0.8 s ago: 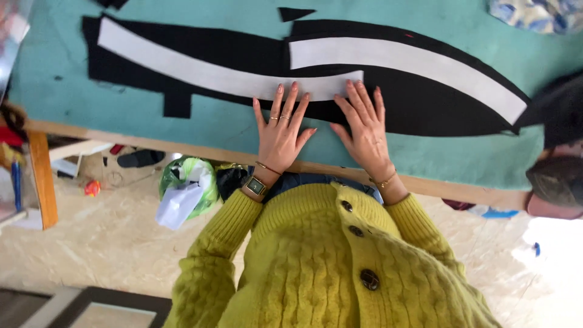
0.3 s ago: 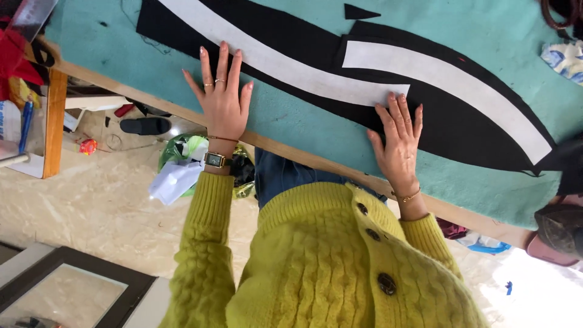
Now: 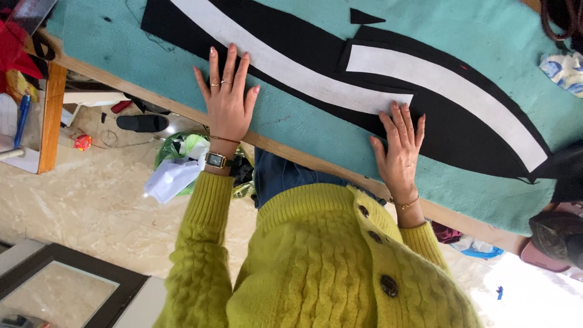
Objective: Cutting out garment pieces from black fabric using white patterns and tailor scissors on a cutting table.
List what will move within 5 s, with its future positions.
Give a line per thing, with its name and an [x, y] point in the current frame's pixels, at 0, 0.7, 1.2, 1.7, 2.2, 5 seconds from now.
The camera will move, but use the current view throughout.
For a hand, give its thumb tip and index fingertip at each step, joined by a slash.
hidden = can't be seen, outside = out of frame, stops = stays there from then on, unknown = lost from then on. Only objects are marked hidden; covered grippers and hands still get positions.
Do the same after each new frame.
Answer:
left hand: [260, 84]/[248, 54] [240, 80]/[247, 55] [260, 82]/[245, 53] [261, 76]/[247, 59] [267, 84]/[249, 56] [460, 172]/[480, 140]
right hand: [371, 134]/[380, 113] [375, 133]/[383, 113] [375, 134]/[384, 114] [376, 133]/[384, 115] [376, 132]/[390, 114] outside

